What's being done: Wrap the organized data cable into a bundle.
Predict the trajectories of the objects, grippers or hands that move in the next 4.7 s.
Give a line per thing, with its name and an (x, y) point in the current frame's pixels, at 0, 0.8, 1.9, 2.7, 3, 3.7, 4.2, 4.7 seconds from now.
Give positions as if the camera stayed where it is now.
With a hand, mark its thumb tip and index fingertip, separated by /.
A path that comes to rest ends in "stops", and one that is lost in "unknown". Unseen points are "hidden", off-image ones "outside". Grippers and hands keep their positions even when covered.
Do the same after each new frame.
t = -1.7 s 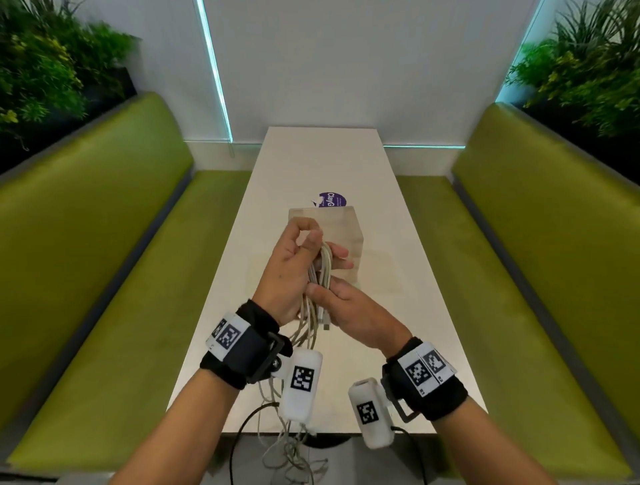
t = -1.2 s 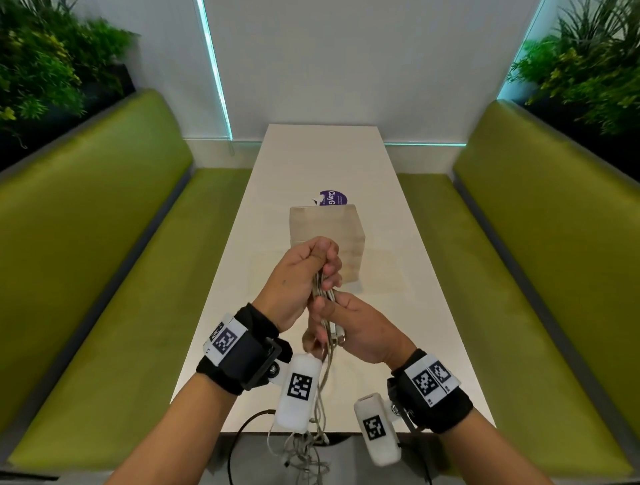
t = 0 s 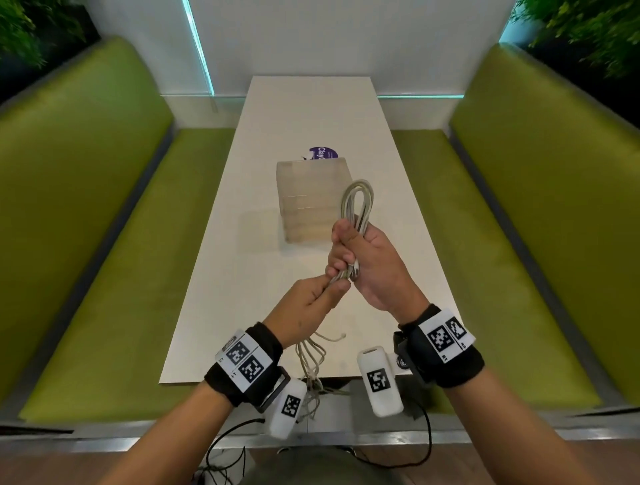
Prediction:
white data cable bundle: (352, 235) (335, 289) (322, 323) (327, 286) (329, 258) (321, 245) (296, 279) (294, 293)
left hand: (345, 282)/(326, 305) (319, 287)/(322, 324) (339, 325)/(312, 337) (314, 319)/(312, 335) (315, 335)/(318, 349) (314, 284)/(316, 298) (275, 253)/(299, 252) (321, 284)/(310, 253)
right hand: (339, 219)/(336, 239) (346, 291)/(358, 303) (331, 345)/(344, 336) (343, 294)/(358, 297) (341, 267)/(357, 273) (333, 259)/(349, 265) (285, 301)/(292, 296) (280, 317)/(283, 323)

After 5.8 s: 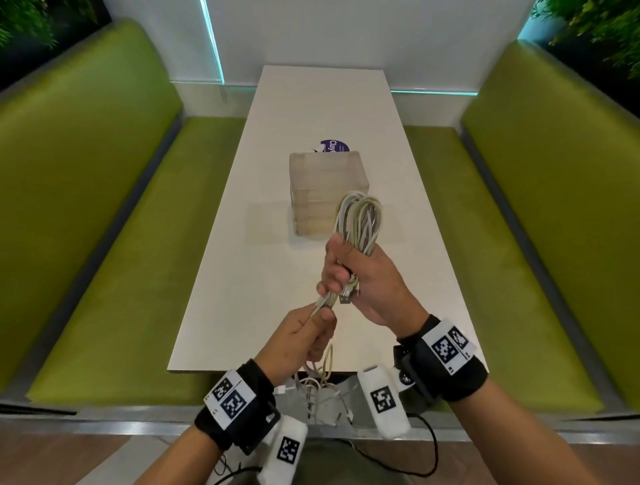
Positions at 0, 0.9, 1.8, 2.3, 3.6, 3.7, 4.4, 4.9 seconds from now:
white data cable bundle: (354, 240) (327, 277) (327, 319) (329, 323) (347, 189) (355, 181) (380, 179) (394, 167)
left hand: (334, 309)/(328, 335) (313, 299)/(336, 314) (348, 335)/(335, 340) (349, 334)/(339, 348) (320, 310)/(326, 310) (313, 307)/(323, 300) (303, 296)/(314, 299) (300, 302)/(320, 272)
right hand: (331, 236)/(336, 263) (340, 310)/(343, 310) (333, 319)/(332, 306) (337, 342)/(340, 339) (347, 211)/(368, 217) (354, 201)/(373, 210) (374, 199)/(393, 206) (382, 193)/(390, 201)

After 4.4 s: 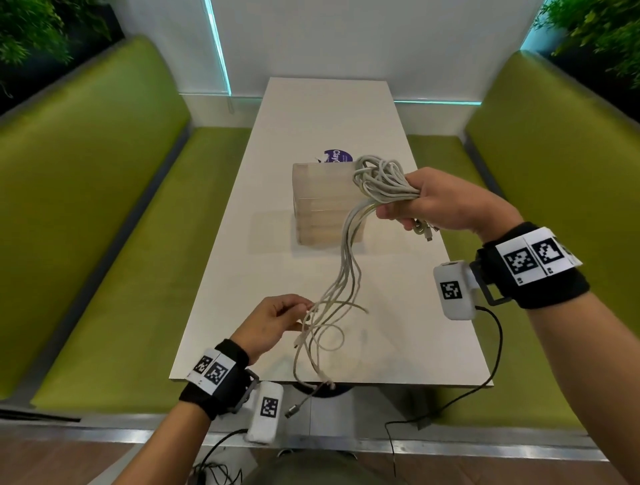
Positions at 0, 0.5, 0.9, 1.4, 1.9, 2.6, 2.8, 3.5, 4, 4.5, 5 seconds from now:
white data cable bundle: (380, 190) (393, 180) (393, 187) (451, 157) (470, 110) (354, 174) (358, 170) (328, 221) (324, 241) (331, 228) (400, 182)
left hand: (304, 306)/(315, 309) (301, 312)/(321, 282) (340, 295)/(346, 268) (263, 286)/(265, 297) (298, 301)/(320, 289) (332, 224)/(337, 244) (317, 216)/(329, 239) (315, 192)/(327, 189) (353, 217)/(336, 215) (352, 236)/(329, 189) (346, 271)/(338, 293)
right hand: (374, 210)/(392, 217) (381, 205)/(389, 213) (380, 212)/(390, 221) (430, 180)/(440, 192) (430, 137)/(440, 147) (345, 204)/(376, 213) (344, 196)/(369, 211) (309, 247)/(313, 249) (308, 271)/(303, 279) (315, 248)/(310, 263) (364, 186)/(367, 203)

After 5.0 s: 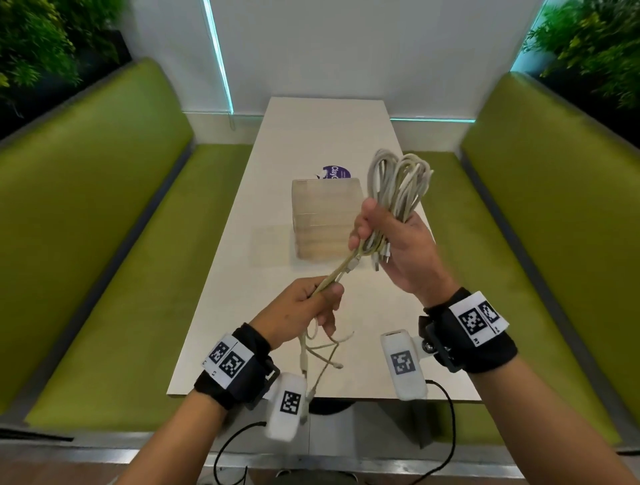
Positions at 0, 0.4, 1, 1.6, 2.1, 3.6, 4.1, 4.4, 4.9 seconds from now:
white data cable bundle: (394, 200) (447, 171) (441, 165) (407, 177) (342, 247) (339, 259) (344, 238) (342, 229) (317, 253)
left hand: (343, 285)/(336, 307) (327, 296)/(331, 272) (286, 281)/(302, 257) (346, 266)/(340, 287) (335, 261)/(341, 284) (332, 285)/(344, 288) (332, 267)/(343, 281) (306, 249)/(321, 267) (283, 228)/(314, 222)
right hand: (360, 203)/(362, 219) (410, 166)/(411, 174) (399, 165)/(404, 173) (368, 186)/(371, 196) (348, 286)/(339, 267) (350, 275)/(354, 274) (351, 253)/(358, 253) (337, 250)/(348, 255) (298, 282)/(300, 269)

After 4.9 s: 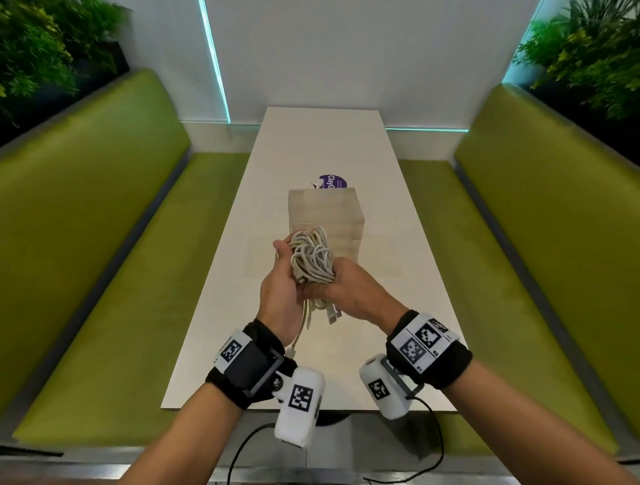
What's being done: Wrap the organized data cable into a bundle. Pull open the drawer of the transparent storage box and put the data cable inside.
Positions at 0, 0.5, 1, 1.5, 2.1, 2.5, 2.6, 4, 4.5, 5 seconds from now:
white data cable bundle: (313, 264) (306, 269) (311, 273) (341, 255) (339, 295) (372, 256) (370, 252) (289, 283) (247, 278) (251, 281)
transparent storage box: (327, 224) (327, 224) (327, 224) (327, 224) (327, 224) (327, 224) (327, 224) (327, 224) (324, 218) (316, 255)
left hand: (279, 240)/(310, 233) (322, 250)/(321, 248) (332, 255)/(327, 252) (338, 304)/(330, 318) (333, 340)/(334, 328) (311, 283)/(295, 282) (315, 282)/(318, 301) (310, 271)/(302, 261) (264, 267)/(252, 267) (268, 263)/(258, 263)
right hand: (295, 293)/(296, 280) (297, 296)/(289, 288) (297, 294)/(293, 290) (323, 274)/(329, 279) (329, 339)/(331, 328) (341, 276)/(350, 273) (336, 267)/(343, 264) (283, 301)/(273, 294) (293, 235)/(300, 209) (339, 280)/(333, 259)

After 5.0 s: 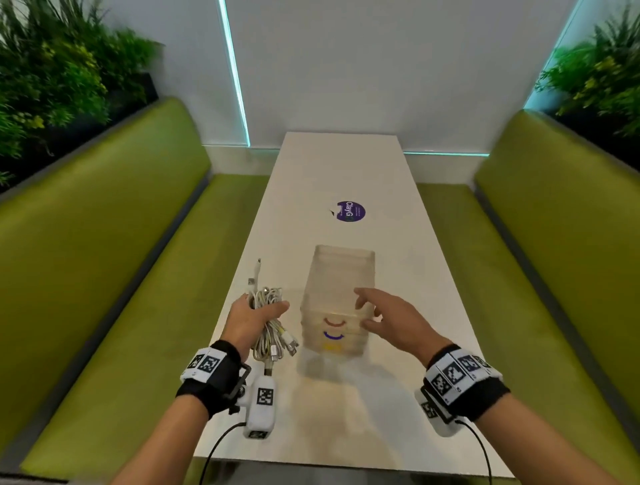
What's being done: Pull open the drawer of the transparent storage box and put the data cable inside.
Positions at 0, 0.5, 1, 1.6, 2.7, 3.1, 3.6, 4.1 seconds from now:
white data cable bundle: (269, 322) (291, 344) (292, 347) (292, 346) (318, 375) (358, 413) (340, 402) (325, 394)
transparent storage box: (338, 298) (346, 329) (344, 331) (344, 331) (344, 331) (344, 331) (338, 328) (334, 324)
clear drawer with yellow handle: (334, 345) (342, 379) (343, 377) (340, 401) (333, 437) stops
left hand: (287, 303)/(276, 302) (317, 335)/(307, 324) (318, 335)/(308, 325) (316, 332)/(306, 326) (274, 367)/(315, 314) (336, 335)/(314, 287) (345, 355)/(341, 313) (343, 350)/(339, 311)
right hand: (361, 322)/(354, 299) (375, 354)/(366, 334) (347, 406)/(339, 375) (347, 421)/(339, 408) (293, 403)/(304, 338) (355, 434)/(342, 389) (347, 420)/(350, 391) (309, 400)/(359, 372)

